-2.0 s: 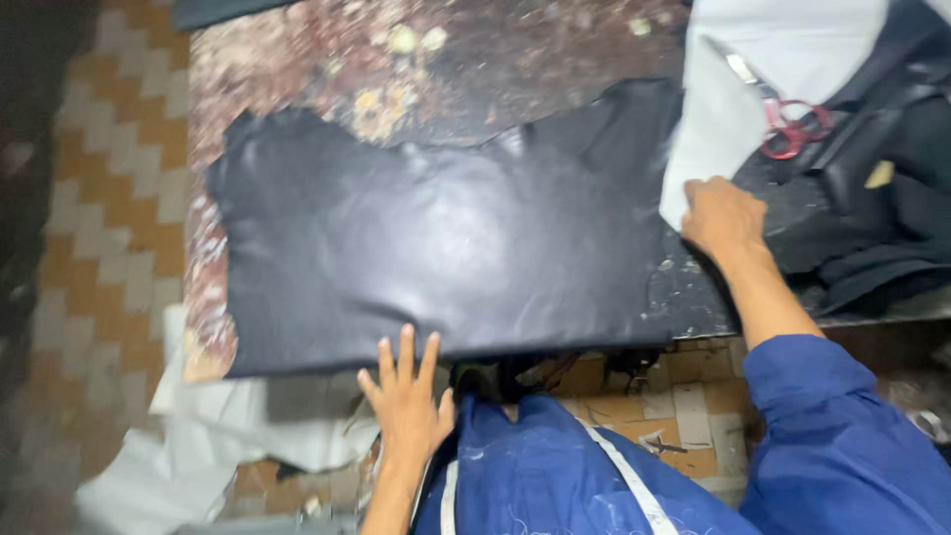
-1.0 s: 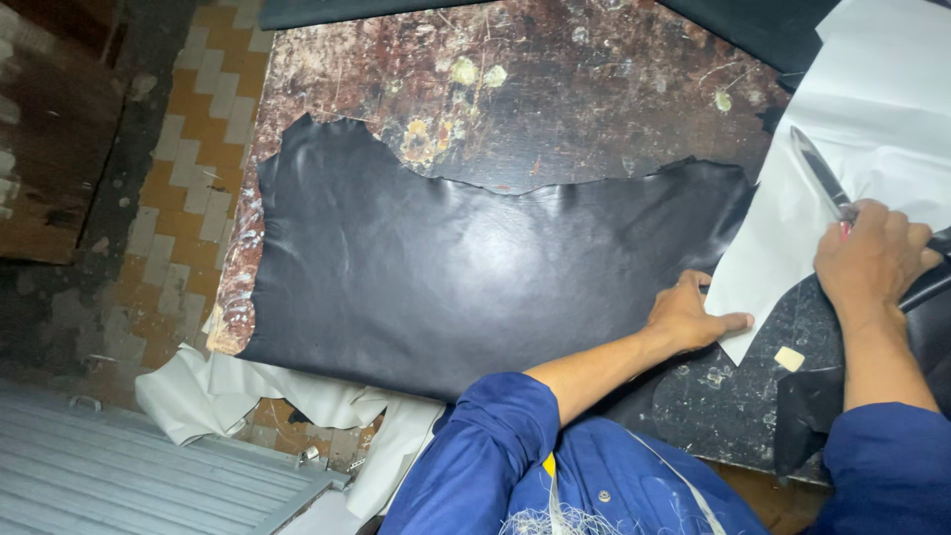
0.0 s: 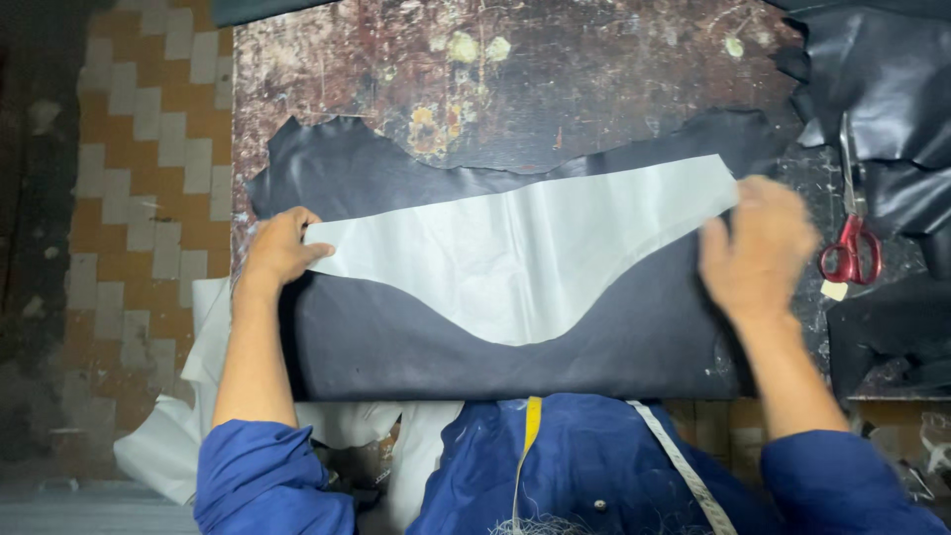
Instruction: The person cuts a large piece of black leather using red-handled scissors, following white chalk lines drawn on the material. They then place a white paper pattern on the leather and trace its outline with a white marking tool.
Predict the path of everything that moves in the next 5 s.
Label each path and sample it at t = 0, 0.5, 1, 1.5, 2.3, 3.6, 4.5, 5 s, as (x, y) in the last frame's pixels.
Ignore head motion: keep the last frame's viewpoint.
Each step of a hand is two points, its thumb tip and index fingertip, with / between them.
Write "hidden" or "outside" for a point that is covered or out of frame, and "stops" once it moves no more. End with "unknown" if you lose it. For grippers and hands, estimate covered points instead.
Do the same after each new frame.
white paper pattern: (517, 256) (490, 256) (485, 249) (494, 244) (497, 239) (499, 224) stops
white tailor's chalk: (834, 290) (834, 290) (834, 290) (834, 290) (834, 290) (834, 290) (477, 243) (536, 215)
left hand: (347, 245)/(325, 219) (327, 206)/(304, 186) (447, 249)/(423, 194) (478, 267)/(454, 209) (478, 264)/(454, 207) (475, 268)/(451, 211) (477, 259)/(456, 196) (448, 236)/(408, 190)
right hand: (703, 221)/(735, 186) (514, 276)/(522, 224) (515, 276)/(524, 224) (517, 275)/(529, 220) (520, 274)/(531, 218) (822, 283)/(906, 270) (481, 252)/(481, 243) (535, 222)/(544, 215)

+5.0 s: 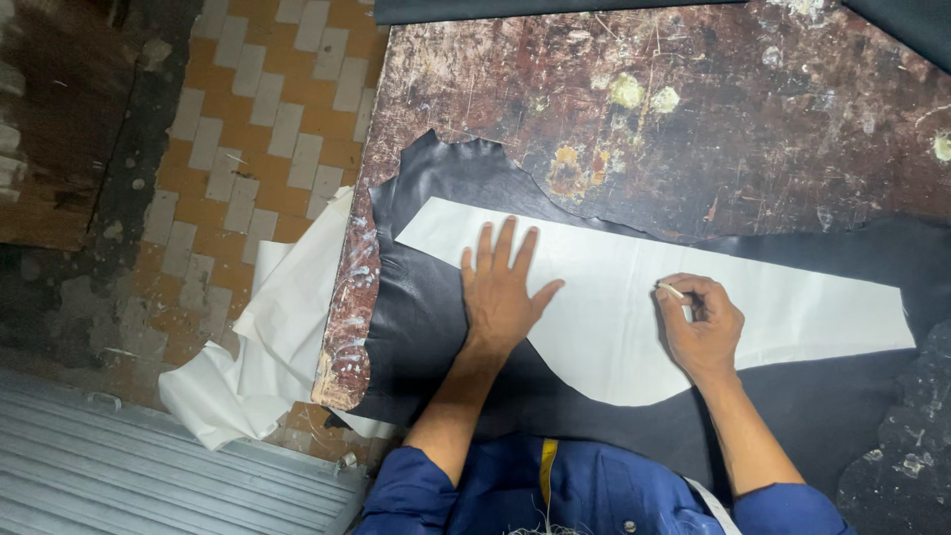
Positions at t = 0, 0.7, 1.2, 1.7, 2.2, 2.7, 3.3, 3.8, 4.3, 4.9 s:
white tailor's chalk: (670, 290) (529, 228) (458, 198) (442, 198) (515, 215) (559, 225) (641, 239) (679, 249) (740, 261) (810, 279)
left hand: (560, 284)/(532, 228) (544, 280)/(460, 214) (542, 283)/(454, 217) (542, 284)/(460, 228) (545, 285)/(456, 219) (546, 279)/(458, 218) (538, 287)/(452, 223) (536, 289)/(450, 225) (530, 291)/(447, 227) (523, 292)/(445, 228)
right hand: (662, 293)/(674, 288) (533, 232)/(535, 222) (461, 202)/(463, 193) (445, 201)/(445, 193) (516, 222)/(520, 212) (560, 230)/(564, 223) (641, 243)/(646, 238) (684, 255)/(686, 247) (744, 267)/(748, 258) (815, 281)/(819, 273)

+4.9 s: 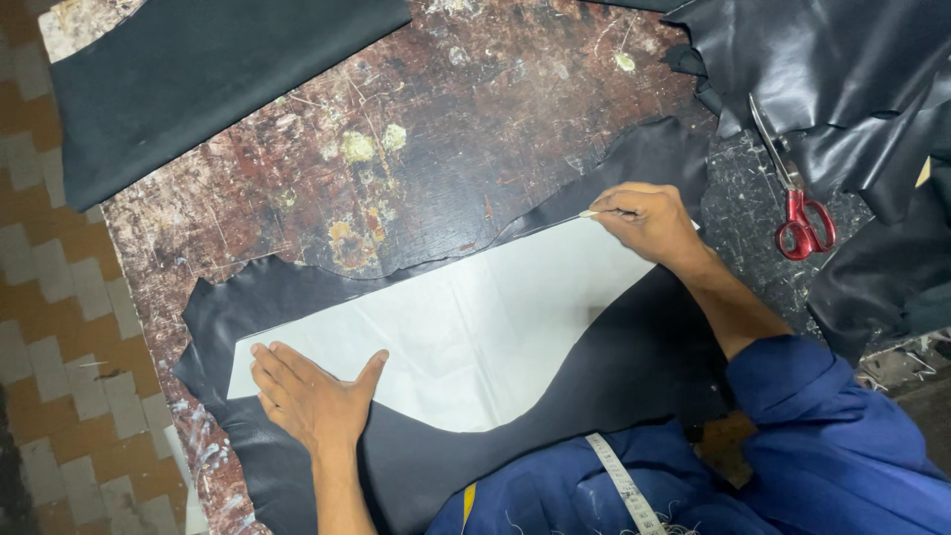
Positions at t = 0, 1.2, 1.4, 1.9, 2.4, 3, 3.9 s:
white paper pattern: (464, 334) (463, 338) (470, 343) (473, 353) (477, 355) (471, 353) (481, 354)
white tailor's chalk: (590, 214) (540, 281) (548, 288) (556, 301) (557, 299) (557, 294) (588, 290)
left hand: (382, 358)/(271, 350) (387, 353)/(291, 327) (392, 359)/(295, 336) (395, 370)/(300, 345) stops
right hand: (594, 214)/(593, 205) (545, 284)/(545, 276) (554, 291)/(552, 279) (561, 306)/(560, 298) (563, 307)/(560, 296) (562, 305)/(561, 290) (593, 295)/(595, 286)

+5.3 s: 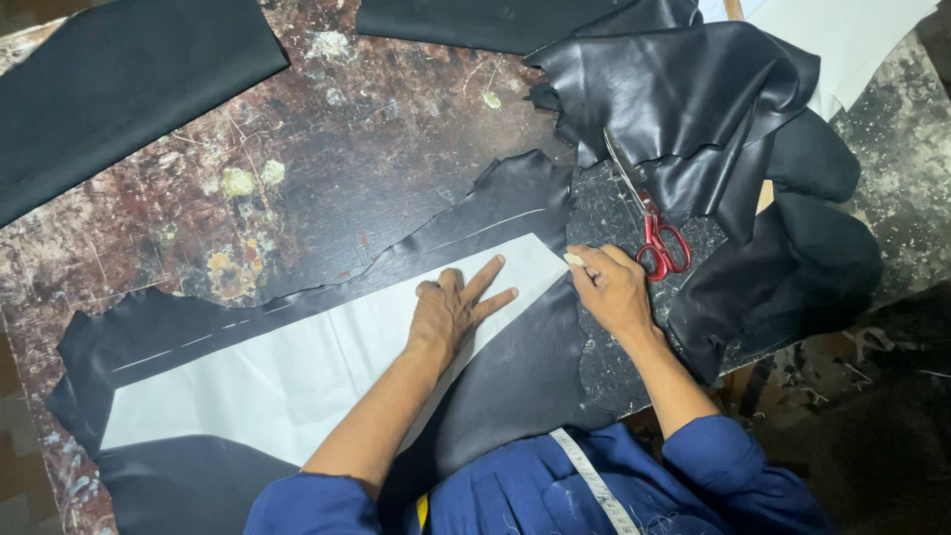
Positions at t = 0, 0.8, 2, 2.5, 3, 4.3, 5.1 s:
white tailor's chalk: (574, 260) (552, 246) (489, 347) (488, 349) (550, 288) (507, 348) (480, 372)
left hand: (438, 310)/(513, 290) (437, 308)/(519, 289) (453, 304)/(517, 288) (452, 305)/(517, 287) (449, 307)/(517, 291) (415, 369)/(483, 334) (407, 430)/(486, 344)
right hand: (574, 264)/(571, 246) (554, 254)/(548, 233) (500, 350)/(491, 341) (503, 348)/(489, 343) (562, 286)/(547, 282) (503, 350)/(510, 339) (472, 378)/(484, 367)

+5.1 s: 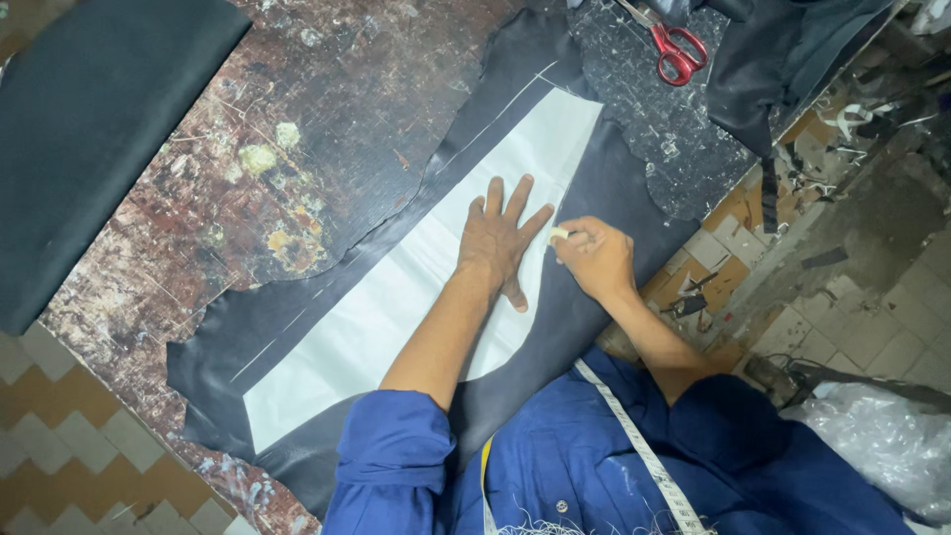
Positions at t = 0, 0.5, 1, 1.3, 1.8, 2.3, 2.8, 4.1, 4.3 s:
white paper pattern: (421, 285) (421, 285) (421, 285) (421, 285) (421, 285) (421, 285) (421, 285) (451, 283) (450, 281)
white tailor's chalk: (557, 235) (550, 288) (540, 328) (541, 326) (577, 309) (561, 339) hidden hidden hidden
left hand: (517, 313)/(553, 205) (516, 321)/(552, 205) (517, 324)/(551, 206) (517, 323)/(552, 205) (516, 322)/(552, 204) (512, 317)/(547, 199) (516, 316)/(547, 199) (350, 372)/(280, 373) (347, 374)/(278, 376)
right hand: (553, 241)/(558, 230) (544, 296)/(551, 282) (535, 337)/(543, 323) (534, 337)/(544, 325) (582, 308)/(578, 294) (560, 337)/(548, 339) outside (555, 181)/(557, 159) (555, 186)/(556, 162)

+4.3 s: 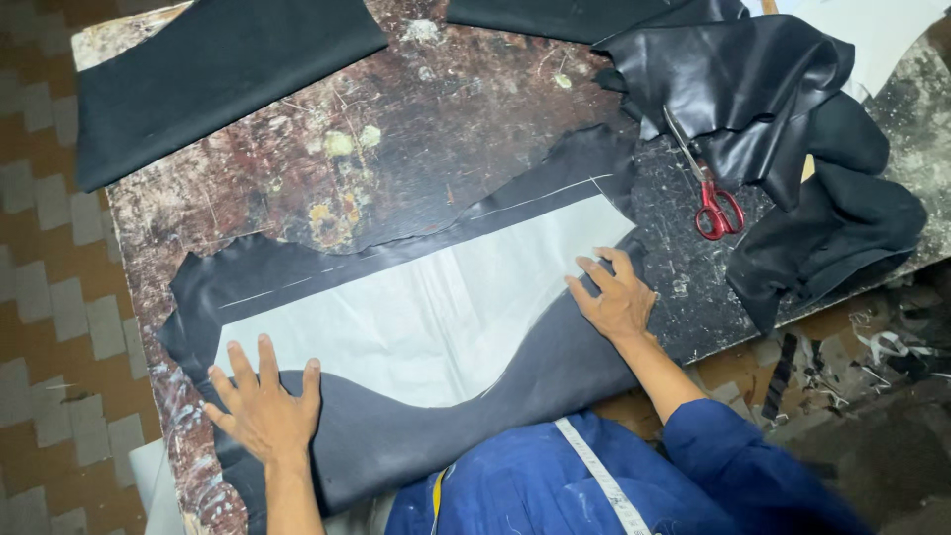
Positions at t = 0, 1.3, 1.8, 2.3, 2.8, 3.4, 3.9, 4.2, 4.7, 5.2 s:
left hand: (317, 357)/(261, 330) (381, 354)/(328, 317) (378, 351)/(322, 316) (369, 344)/(307, 323) (318, 334)/(240, 311) (311, 334)/(259, 307) (313, 342)/(265, 301) (316, 348)/(268, 306) (286, 336)/(239, 316) (258, 345)/(230, 346)

